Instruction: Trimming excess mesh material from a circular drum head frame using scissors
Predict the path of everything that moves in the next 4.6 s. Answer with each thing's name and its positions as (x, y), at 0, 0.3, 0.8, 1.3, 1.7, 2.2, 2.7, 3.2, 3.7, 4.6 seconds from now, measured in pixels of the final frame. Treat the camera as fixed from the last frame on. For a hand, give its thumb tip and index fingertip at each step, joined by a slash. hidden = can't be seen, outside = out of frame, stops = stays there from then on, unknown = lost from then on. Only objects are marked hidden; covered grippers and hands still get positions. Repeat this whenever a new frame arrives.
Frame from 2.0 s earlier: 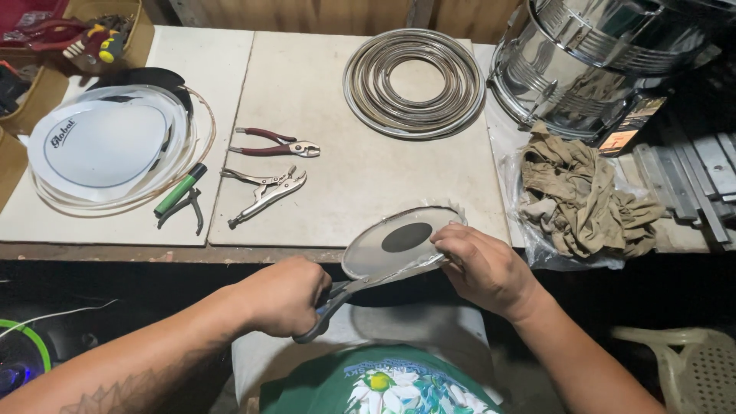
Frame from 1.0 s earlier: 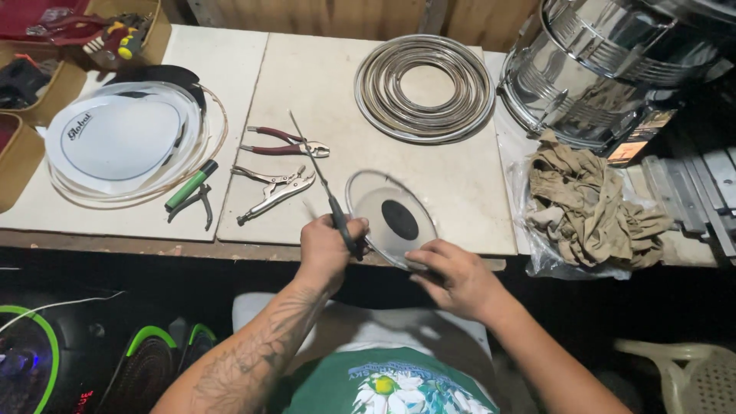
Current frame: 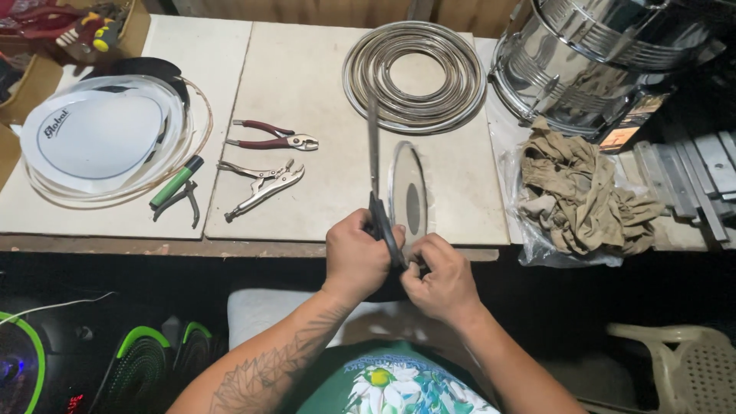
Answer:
translucent drum head with black center dot: (409, 205) (395, 213) (401, 224) (394, 223) (404, 220) (405, 222) (400, 222) (402, 219) (403, 211) (381, 249)
black-handled scissors: (375, 190) (339, 195) (322, 233) (345, 271) (350, 297) (353, 295) (356, 292) (329, 265) (316, 258) (290, 262)
left hand: (399, 228)/(386, 234) (380, 221)/(370, 229) (360, 252)/(361, 266) (341, 336)/(311, 330) (340, 351)/(308, 343) (338, 343)/(312, 339) (339, 334)/(316, 330) (337, 308)/(315, 307) (335, 298)/(322, 306) (318, 292)/(308, 297)
right hand: (414, 265)/(414, 265) (436, 247)/(431, 244) (447, 251)/(444, 235) (438, 245)/(428, 237) (450, 232)/(436, 223) (452, 226)/(441, 225) (446, 233)/(436, 228) (458, 228)/(456, 223) (424, 229)/(423, 207) (353, 199)/(356, 196)

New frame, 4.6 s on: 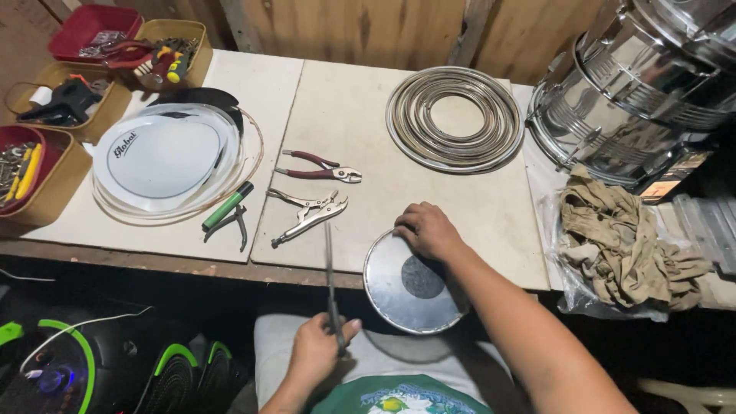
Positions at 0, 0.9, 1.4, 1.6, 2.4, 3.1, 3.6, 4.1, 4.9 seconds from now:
translucent drum head with black center dot: (417, 282) (409, 280) (402, 284) (405, 295) (407, 304) (437, 317) (440, 320) (474, 311) (473, 324)
black-handled scissors: (331, 290) (348, 288) (333, 281) (337, 282) (314, 245) (357, 285) (351, 272) (371, 252) (391, 252)
left hand: (358, 323)/(345, 326) (375, 309)/(370, 316) (365, 308)/(358, 315) (369, 322)/(360, 324) (345, 289)/(338, 288) (383, 328)/(371, 329) (382, 322)/(372, 321) (336, 302)/(330, 261) (342, 268)/(346, 259)
right hand: (392, 231)/(395, 227) (392, 224)/(400, 220) (409, 241)/(415, 233) (415, 241)/(425, 231) (460, 255)/(456, 263) (458, 254)/(456, 258) (470, 251)/(463, 264) (498, 248)/(486, 244) (491, 247)/(489, 249)

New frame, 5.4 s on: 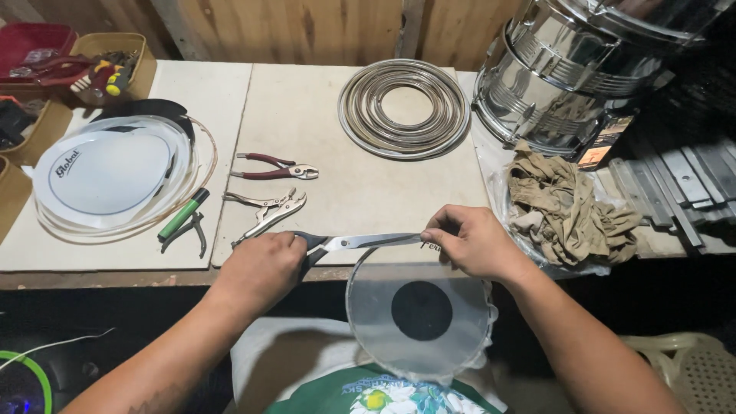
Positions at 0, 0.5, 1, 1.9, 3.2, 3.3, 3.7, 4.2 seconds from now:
translucent drum head with black center dot: (420, 308) (423, 315) (428, 310) (393, 238) (386, 278) (389, 282) (398, 291) (407, 285)
black-handled scissors: (339, 243) (344, 246) (337, 246) (330, 250) (321, 214) (329, 211) (339, 211) (322, 249)
left hand: (291, 258)/(294, 250) (300, 258)/(300, 251) (304, 274)/(303, 255) (366, 268)/(353, 271) (347, 255)/(335, 247) (350, 255)/(339, 247) (358, 256)/(347, 249) (327, 303)/(321, 286)
right hand: (425, 236)/(429, 238) (424, 239)/(430, 219) (430, 231)/(432, 225) (410, 282)/(428, 269) (418, 237)/(419, 218) (405, 238)/(408, 212) (390, 224)/(388, 220) (408, 222)/(410, 221)

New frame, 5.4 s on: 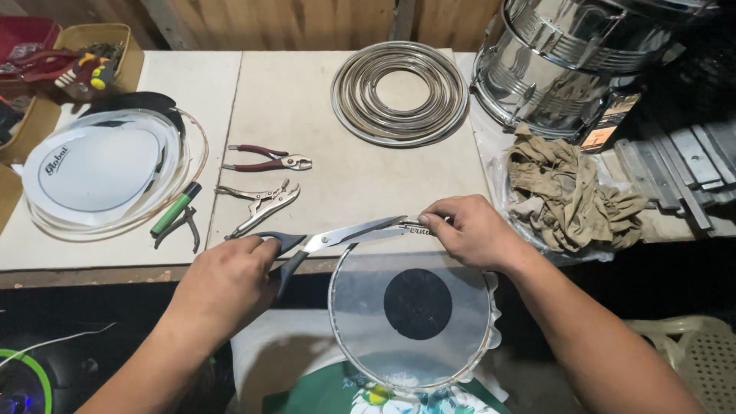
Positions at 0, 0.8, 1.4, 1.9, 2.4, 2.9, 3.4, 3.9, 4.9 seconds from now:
translucent drum head with black center dot: (414, 305) (404, 248) (406, 225) (406, 224) (406, 221) (419, 225) (419, 238) (416, 242) (411, 247)
black-handled scissors: (322, 240) (304, 240) (310, 284) (323, 280) (313, 272) (325, 264) (351, 266) (348, 268) (349, 281)
left hand: (263, 279)/(265, 265) (290, 295)/(273, 285) (319, 324)/(308, 323) (332, 318)/(323, 316) (315, 315)/(300, 301) (284, 304)/(286, 267) (297, 296)/(297, 280) (293, 290)/(294, 284) (290, 302)/(292, 294)
right hand: (424, 218)/(421, 223) (437, 196)/(435, 199) (439, 196)/(440, 188) (436, 247)/(434, 237) (394, 272)/(396, 254) (426, 260)/(425, 246) (427, 275)/(428, 259) (433, 277)/(433, 262) (426, 282)/(424, 264)

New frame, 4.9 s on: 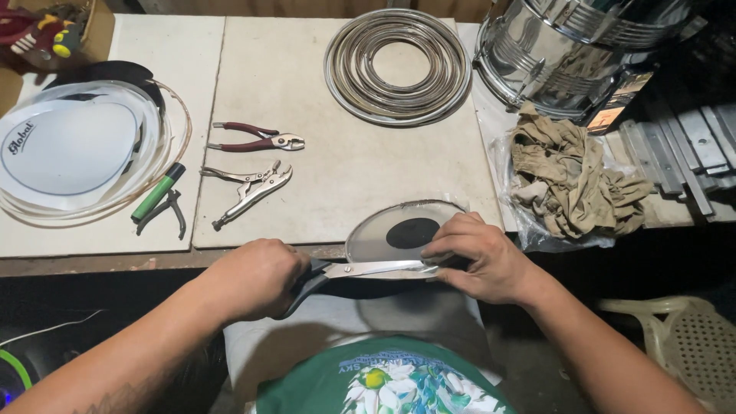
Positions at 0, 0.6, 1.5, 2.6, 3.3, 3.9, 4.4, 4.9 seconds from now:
translucent drum head with black center dot: (411, 235) (407, 237) (408, 234) (409, 235) (413, 235) (407, 233) (410, 226) (413, 219)
black-handled scissors: (345, 269) (348, 274) (334, 267) (334, 268) (339, 270) (352, 268) (362, 266) (366, 262)
left hand: (284, 292)/(285, 283) (291, 305)/(290, 293) (277, 301)/(278, 283) (277, 287)/(276, 288) (280, 299)/(275, 291) (296, 299)/(292, 292) (309, 302)/(303, 292) (318, 291)/(311, 282)
right hand: (426, 272)/(425, 254) (423, 274)/(420, 255) (428, 264)/(425, 244) (426, 267)/(427, 247) (430, 265)/(432, 249) (417, 264)/(418, 246) (417, 262)/(416, 240) (400, 270)/(400, 262)

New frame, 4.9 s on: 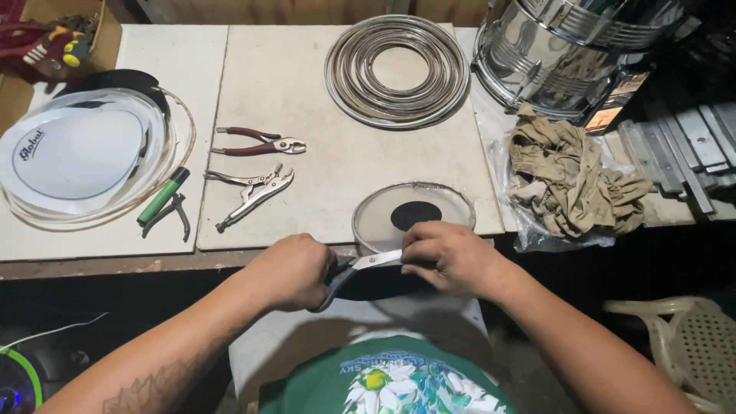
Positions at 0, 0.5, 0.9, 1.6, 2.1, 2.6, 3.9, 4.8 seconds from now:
translucent drum head with black center dot: (414, 219) (413, 218) (413, 218) (411, 215) (423, 212) (422, 207) (393, 253) (391, 257)
black-handled scissors: (368, 261) (370, 257) (381, 257) (366, 258) (357, 251) (304, 258) (307, 245) (317, 236)
left hand: (322, 289)/(314, 282) (317, 275)/(315, 271) (331, 275)/(329, 271) (320, 277)/(318, 271) (314, 263)/(323, 257) (257, 282)/(264, 268) (291, 279)/(278, 273) (286, 260)/(287, 260)
right hand: (402, 268)/(401, 261) (410, 252)/(410, 251) (403, 243)/(406, 246) (398, 235)/(400, 242) (401, 218)/(399, 224) (396, 223)/(397, 223) (379, 199)/(380, 197) (379, 200)/(380, 199)

